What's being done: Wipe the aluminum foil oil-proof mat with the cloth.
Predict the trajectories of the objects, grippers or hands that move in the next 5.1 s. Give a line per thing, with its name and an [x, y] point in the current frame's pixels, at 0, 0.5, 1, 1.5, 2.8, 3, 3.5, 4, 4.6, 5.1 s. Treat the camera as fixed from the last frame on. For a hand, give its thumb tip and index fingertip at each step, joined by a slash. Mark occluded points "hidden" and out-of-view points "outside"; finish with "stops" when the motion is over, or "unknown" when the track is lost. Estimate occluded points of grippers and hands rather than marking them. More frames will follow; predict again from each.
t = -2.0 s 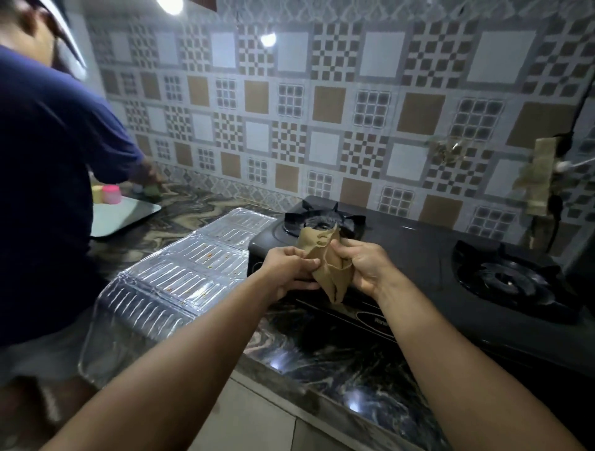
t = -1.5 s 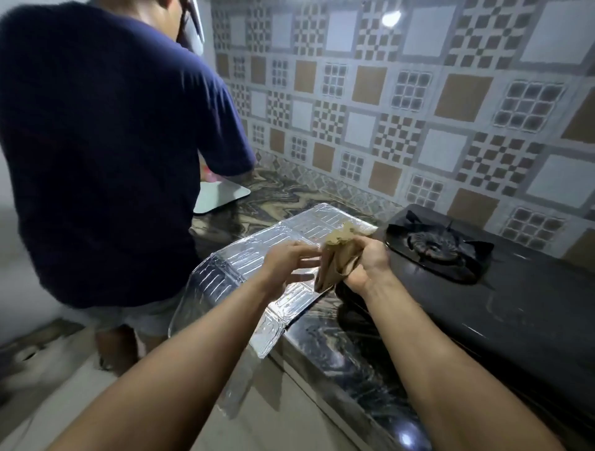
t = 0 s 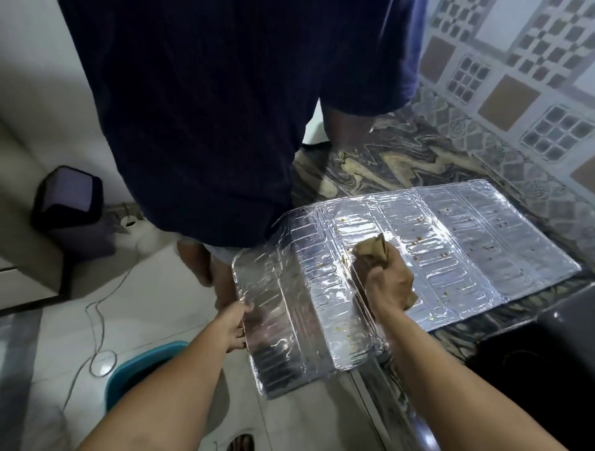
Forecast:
brown cloth: [377, 258] [316, 275] [381, 222] [363, 238] [287, 236] [282, 231] [250, 244] [309, 265] [286, 229] [337, 238]
aluminum foil oil-proof mat: [409, 265] [398, 263] [402, 269] [401, 268] [389, 257] [392, 257] [391, 256] [395, 254] [391, 260] [387, 254]
left hand: [256, 309]/[255, 315] [235, 312]/[235, 308] [266, 322]/[261, 312] [257, 317]/[254, 308] [249, 303]/[251, 281] [253, 298]/[255, 274] [249, 297]/[260, 269] [243, 258]/[257, 257] [250, 271]/[255, 257] [244, 267]/[260, 270]
right hand: [385, 268]/[375, 247] [310, 281]/[306, 272] [380, 228]/[375, 227] [375, 241]/[360, 246] [290, 230]/[280, 227] [283, 235]/[269, 237] [277, 246]/[244, 241] [312, 277]/[293, 270] [290, 222]/[284, 224] [347, 237]/[339, 229]

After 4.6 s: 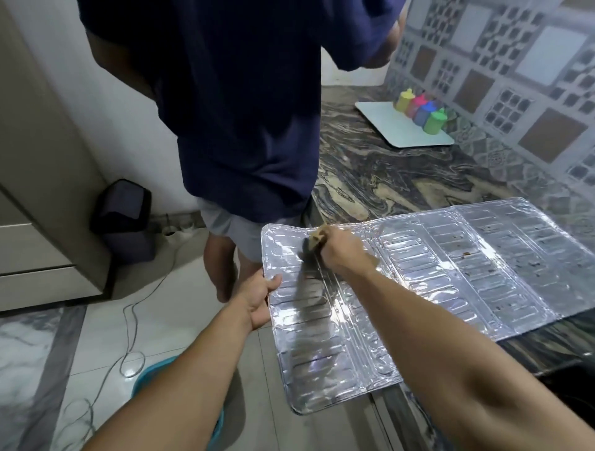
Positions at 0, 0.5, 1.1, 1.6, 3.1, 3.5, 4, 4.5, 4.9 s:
brown cloth: [319, 244] [368, 256] [294, 312] [359, 301] [372, 291] [390, 287] [417, 282] [372, 247] [364, 232]
aluminum foil oil-proof mat: [423, 284] [417, 280] [412, 290] [414, 281] [413, 277] [421, 273] [417, 271] [415, 262] [415, 262]
left hand: [283, 280]/[289, 267] [277, 275]/[292, 280] [272, 265]/[304, 288] [288, 275]/[303, 282] [285, 296]/[274, 297] [284, 285]/[263, 267] [373, 295]/[360, 258] [373, 302]/[362, 260] [371, 298]/[356, 256]
right hand: [324, 237]/[317, 239] [378, 256]/[371, 248] [308, 333]/[288, 307] [369, 307]/[352, 300] [376, 296]/[363, 285] [387, 301]/[394, 277] [412, 291]/[424, 273] [373, 255]/[375, 235] [365, 241]/[367, 224]

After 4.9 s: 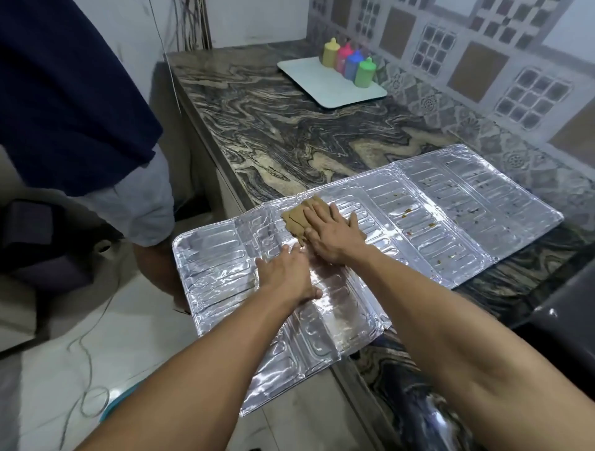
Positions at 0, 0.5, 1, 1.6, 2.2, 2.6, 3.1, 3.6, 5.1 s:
brown cloth: [305, 217] [379, 270] [352, 278] [382, 266] [362, 250] [391, 218] [362, 227] [365, 232] [396, 187]
left hand: [322, 291]/[300, 246] [325, 297]/[300, 265] [316, 251]/[316, 235] [328, 266]/[304, 230] [332, 279]/[311, 218] [333, 277]/[300, 214] [332, 274]/[299, 214] [319, 269]/[284, 210] [329, 260]/[288, 220]
right hand: [308, 227]/[307, 206] [380, 283]/[386, 256] [348, 294]/[356, 263] [366, 274]/[392, 253] [355, 263]/[352, 240] [398, 211]/[390, 200] [386, 215]/[376, 211] [398, 237]/[394, 230] [376, 191]/[380, 175]

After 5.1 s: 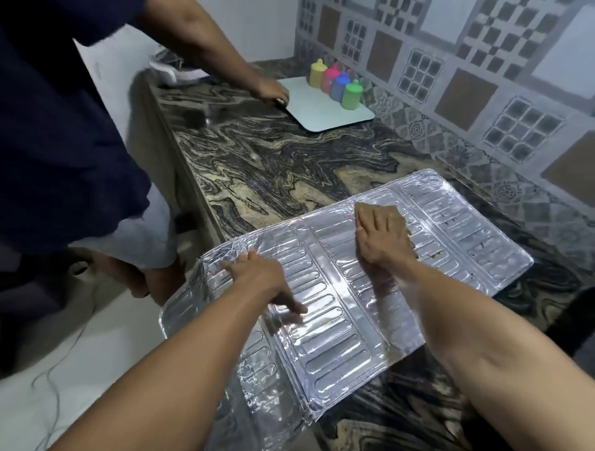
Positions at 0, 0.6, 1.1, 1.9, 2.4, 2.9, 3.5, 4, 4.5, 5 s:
brown cloth: [381, 221] [403, 217] [391, 237] [440, 280] [444, 277] [465, 252] [418, 213] [454, 223] [379, 195] [381, 193]
left hand: [305, 310]/[263, 260] [357, 290]/[329, 229] [339, 294]/[311, 232] [338, 298]/[310, 237] [368, 285]/[362, 221] stops
right hand: [360, 226]/[364, 207] [382, 219]/[388, 202] [369, 240]/[375, 220] [412, 270]/[427, 254] [415, 271]/[431, 253] [429, 241]/[448, 230] [417, 217]/[417, 198] [444, 224]/[458, 210] [380, 195]/[373, 186] [384, 199]/[376, 190]

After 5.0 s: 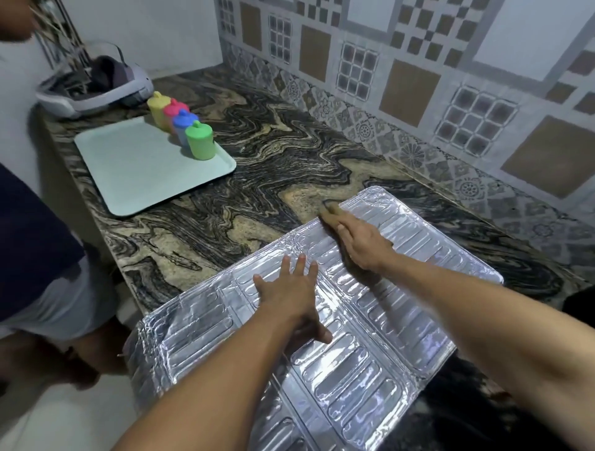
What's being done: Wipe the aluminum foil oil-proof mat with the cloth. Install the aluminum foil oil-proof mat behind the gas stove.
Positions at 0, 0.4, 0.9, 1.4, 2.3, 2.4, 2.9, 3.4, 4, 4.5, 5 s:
brown cloth: [332, 217] [346, 212] [443, 251] [415, 275] [443, 257] [390, 241] [441, 317] [420, 444] [435, 428] stops
aluminum foil oil-proof mat: [297, 358] [297, 358] [297, 358] [297, 358] [297, 358] [297, 358] [297, 358] [288, 338] [274, 351] [247, 367] [226, 345]
left hand: [332, 337]/[316, 257] [330, 340]/[313, 259] [332, 335]/[313, 256] [330, 339]/[316, 258] [333, 338]/[319, 257] [332, 337]/[318, 257] [336, 336]/[311, 251] [277, 271]/[249, 239] [223, 265]/[213, 259] [276, 201]/[276, 179] [260, 175]/[213, 136]
right hand: [337, 225]/[327, 213] [343, 219]/[339, 203] [427, 254]/[449, 238] [409, 291]/[422, 252] [424, 264]/[435, 228] [389, 256]/[382, 218] [425, 325]/[442, 297] [417, 400]/[441, 371] [427, 400]/[421, 386] [399, 195]/[379, 121] [534, 51]/[495, 75]

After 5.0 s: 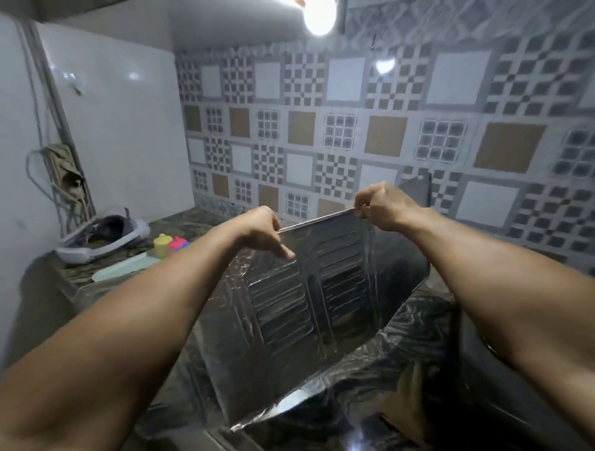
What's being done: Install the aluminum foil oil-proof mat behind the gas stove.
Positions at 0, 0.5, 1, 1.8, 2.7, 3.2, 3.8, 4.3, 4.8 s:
aluminum foil oil-proof mat: [307, 302] [338, 255] [439, 222] [584, 230] outside outside [589, 251] [580, 249] [580, 248]
left hand: [294, 257]/[275, 246] [265, 232]/[246, 228] [340, 202]/[323, 197] [444, 193]/[437, 198] [486, 191]/[479, 194] [486, 211]/[477, 215] [480, 214]/[483, 215] [478, 214]/[479, 215] [473, 212]/[474, 215]
right hand: [365, 209]/[357, 217] [425, 174]/[411, 178] [524, 154]/[515, 154] outside outside outside outside outside outside

